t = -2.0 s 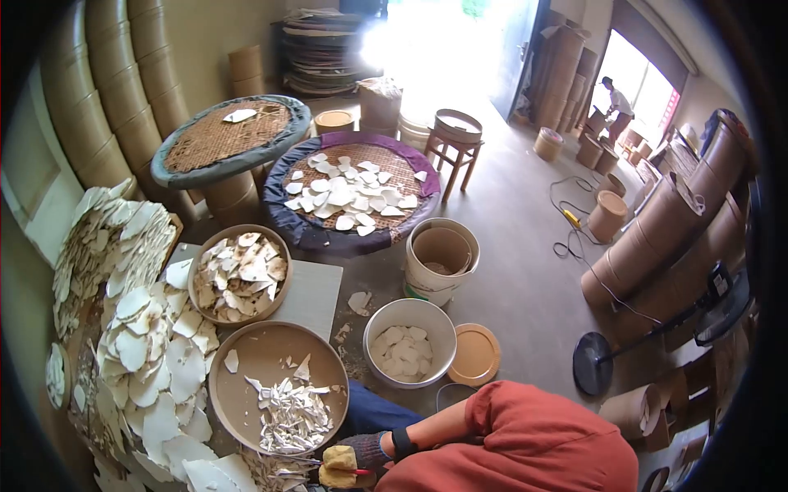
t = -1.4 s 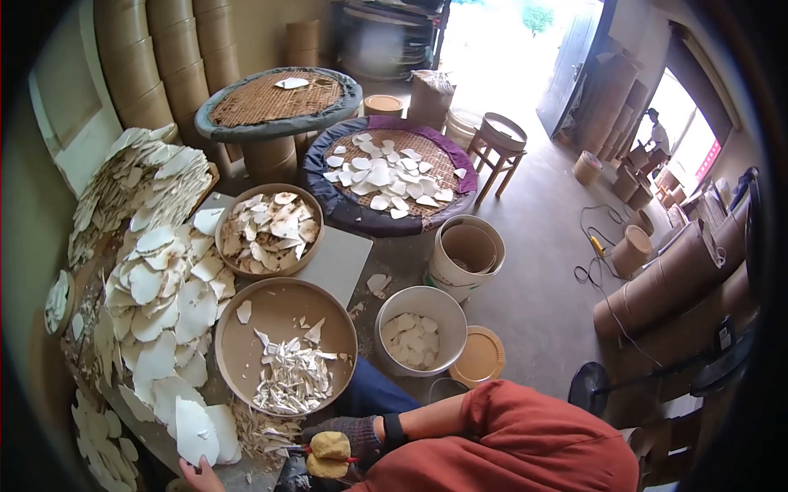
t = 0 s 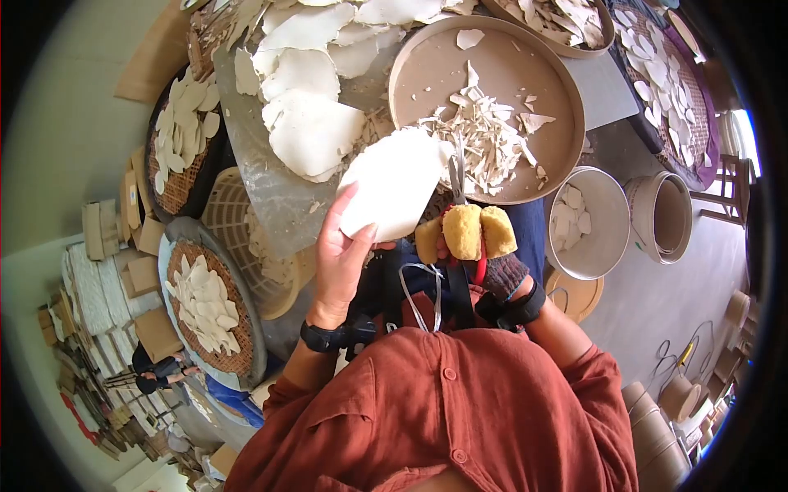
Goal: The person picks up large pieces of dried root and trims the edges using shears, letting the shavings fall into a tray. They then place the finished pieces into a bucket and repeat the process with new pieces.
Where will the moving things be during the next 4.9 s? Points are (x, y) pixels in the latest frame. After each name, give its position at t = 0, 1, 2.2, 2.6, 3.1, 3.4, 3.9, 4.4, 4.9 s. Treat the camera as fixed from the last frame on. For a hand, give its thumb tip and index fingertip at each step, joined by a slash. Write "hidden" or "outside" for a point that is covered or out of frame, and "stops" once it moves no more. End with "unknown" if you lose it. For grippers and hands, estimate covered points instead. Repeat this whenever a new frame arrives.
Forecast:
red-handled shears with yellow padding: (462, 212) (480, 223) (453, 226) (450, 224) (454, 217) (455, 210) (468, 211) (471, 208) (473, 219)
large oblong white root slice: (392, 184) (405, 170) (378, 162) (379, 168) (392, 173) (390, 166) (407, 167) (411, 180) (411, 197)
left hand: (374, 229)/(354, 185) (387, 182)/(360, 147) (376, 174)/(329, 147) (376, 178)/(332, 147) (386, 181)/(343, 145) (392, 172)/(345, 140) (413, 175)/(377, 130) (409, 186)/(390, 126) (412, 204)/(408, 146)
right hand: (451, 239)/(440, 225) (479, 236)/(463, 232) (445, 259)/(441, 240) (440, 255)/(434, 241) (438, 244)/(434, 231) (443, 252)/(440, 230) (464, 228)/(452, 224) (465, 226)/(449, 223) (459, 249)/(457, 236)

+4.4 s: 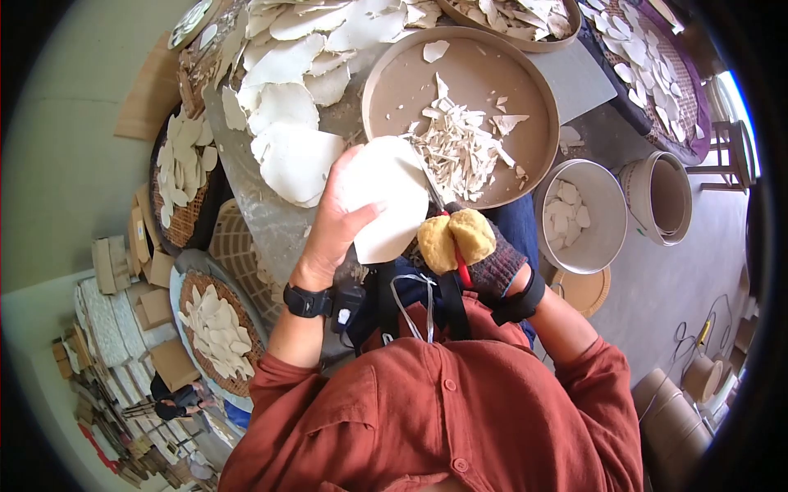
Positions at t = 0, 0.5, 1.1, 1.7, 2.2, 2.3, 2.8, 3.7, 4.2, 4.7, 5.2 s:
red-handled shears with yellow padding: (446, 216) (453, 227) (457, 219) (444, 226) (445, 226) (445, 228) (433, 238) (430, 258) (428, 264) (429, 246) (441, 218)
large oblong white root slice: (385, 197) (388, 213) (378, 181) (366, 186) (370, 187) (370, 189) (351, 199) hidden hidden hidden hidden
large broad white root slice: (297, 161) (297, 161) (297, 161) (297, 161) (297, 161) (297, 161) (297, 161) (297, 161) (303, 156) (278, 187) (360, 219)
left hand: (383, 203)/(360, 149) (387, 220)/(381, 165) (346, 209)/(324, 178) (362, 195)/(316, 171) (365, 194)/(330, 156) (364, 195)/(330, 157) (347, 202)/(323, 156) (267, 156)/(265, 153) (279, 170)/(259, 167) (240, 202)/(245, 192) (345, 256)/(299, 224)
right hand: (441, 235)/(427, 234) (441, 257)/(438, 246) (449, 239)/(441, 234) (443, 241)/(432, 245) (443, 243)/(433, 244) (442, 243)/(432, 245) (432, 266)/(426, 253) (428, 281)/(424, 269) (425, 294)/(428, 276) (431, 272)/(426, 256) (435, 242)/(422, 237)

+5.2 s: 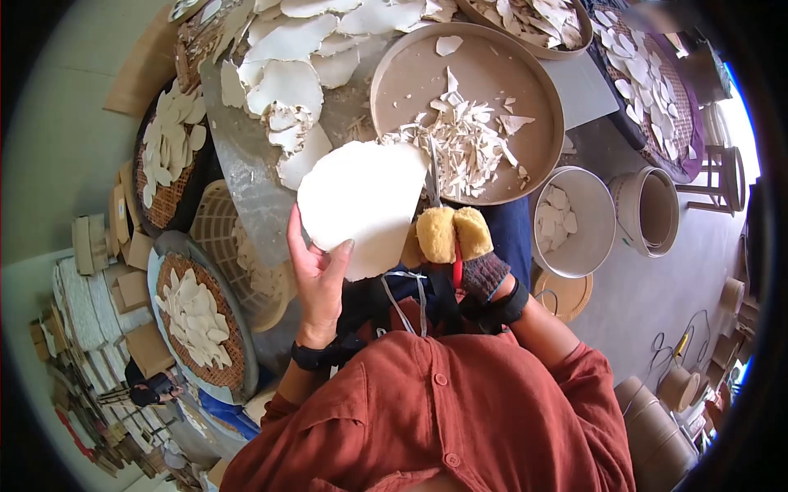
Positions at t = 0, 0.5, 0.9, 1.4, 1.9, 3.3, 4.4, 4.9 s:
red-handled shears with yellow padding: (443, 212) (429, 211) (404, 222) (400, 232) (401, 224) (406, 211) (395, 215) (397, 215)
large broad white root slice: (362, 205) (342, 205) (306, 190) (303, 192) (310, 187) (326, 185) (315, 203) (318, 196)
left hand: (347, 243)/(298, 206) (321, 241)/(282, 209) (303, 221)/(309, 196) (326, 194)/(325, 179) (338, 196)/(341, 184) (338, 208)/(321, 191) (314, 222)/(291, 195) (311, 230)/(282, 198)
right hand: (436, 235)/(422, 229) (421, 235)/(409, 224) (401, 243)/(391, 237) (396, 260)/(391, 247) (394, 257)/(390, 243) (399, 241)/(389, 233) (389, 242)/(383, 241) (395, 234)/(386, 234)

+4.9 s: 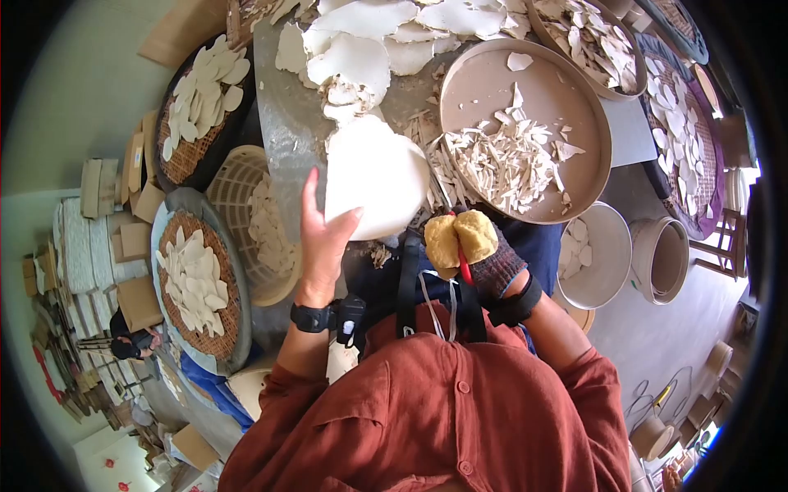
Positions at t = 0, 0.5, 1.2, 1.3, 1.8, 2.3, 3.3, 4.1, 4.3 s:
red-handled shears with yellow padding: (452, 215) (451, 218) (456, 218) (456, 218) (457, 225) (445, 233) (464, 211) (453, 225) (453, 230)
large broad white root slice: (374, 180) (376, 182) (383, 178) (381, 177) (378, 177) (335, 160) (391, 203) (366, 198) (357, 197)
left hand: (363, 212)/(335, 173) (353, 207)/(336, 168) (357, 202)/(341, 160) (356, 200)/(342, 158) (347, 198)/(342, 162) (300, 185)/(311, 185) (349, 206)/(341, 177) (334, 178)/(334, 143) (327, 172)/(328, 144)
right hand: (448, 234)/(437, 232) (440, 261)/(435, 241) (463, 232)/(444, 229) (461, 238)/(443, 234) (457, 247)/(445, 242) (442, 270)/(436, 255) (460, 232)/(445, 229) (468, 232)/(446, 233) (459, 251)/(442, 251)

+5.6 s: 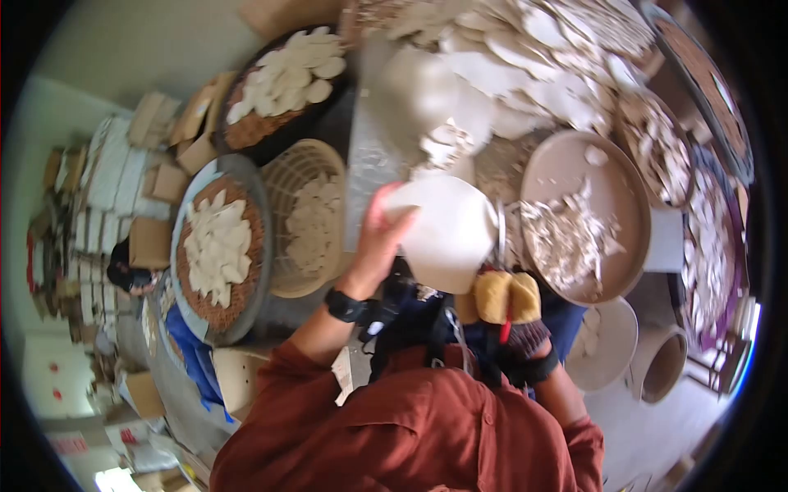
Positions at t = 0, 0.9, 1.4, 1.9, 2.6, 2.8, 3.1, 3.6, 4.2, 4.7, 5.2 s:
red-handled shears with yellow padding: (502, 273) (545, 279) (718, 238) (544, 297) (487, 310) (487, 311) (502, 277) (491, 282) (494, 267) (480, 272) (482, 277)
large broad white root slice: (443, 230) (454, 267) (698, 142) hidden hidden hidden hidden hidden hidden hidden hidden
small ragged root piece: (448, 138) (448, 138) (448, 138) (449, 136) (449, 134) (454, 137) (486, 231) (483, 235) (462, 236) (460, 231) (464, 247)
left hand: (417, 213)/(408, 186) (441, 240)/(444, 207) (452, 251)/(455, 239) (449, 202)/(452, 190) (448, 143)/(427, 129) (453, 144)/(439, 133) (485, 229)/(486, 214) (478, 238)/(477, 218) (465, 242)/(466, 223) (446, 230)/(450, 216) (463, 240)/(461, 223)
right hand: (493, 291)/(481, 283) (533, 313)/(526, 297) (716, 247)/(714, 217) (556, 287)/(543, 286) (480, 334)/(488, 313) (481, 334)/(487, 313) (493, 302)/(488, 283) (476, 305)/(473, 291) (476, 309)/(471, 296) (471, 311)/(465, 296) (459, 313)/(458, 295)

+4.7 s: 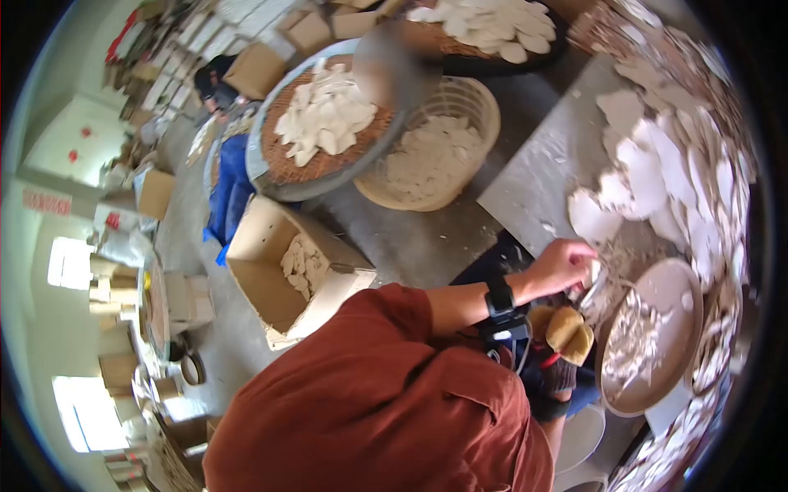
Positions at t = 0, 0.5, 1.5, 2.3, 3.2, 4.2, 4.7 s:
red-handled shears with yellow padding: (574, 312) (570, 317) (558, 315) (574, 320) (578, 311) (574, 316) (570, 320)
small ragged root piece: (591, 271) (598, 290) (594, 260) hidden hidden hidden hidden
small brown-edged root piece: (614, 191) (614, 191) (614, 191) (608, 190) (591, 250) (591, 273) (590, 281)
left hand: (583, 261)/(590, 252) (587, 279)/(592, 264) (576, 245)/(577, 237) (597, 189)/(597, 185) (577, 251)/(582, 226) (590, 271)/(596, 248) (587, 280)/(600, 261)
right hand: (544, 337)/(547, 321) (535, 331)/(545, 316) (541, 328)/(541, 322) (557, 327)/(555, 320) (547, 331)/(550, 317) stops

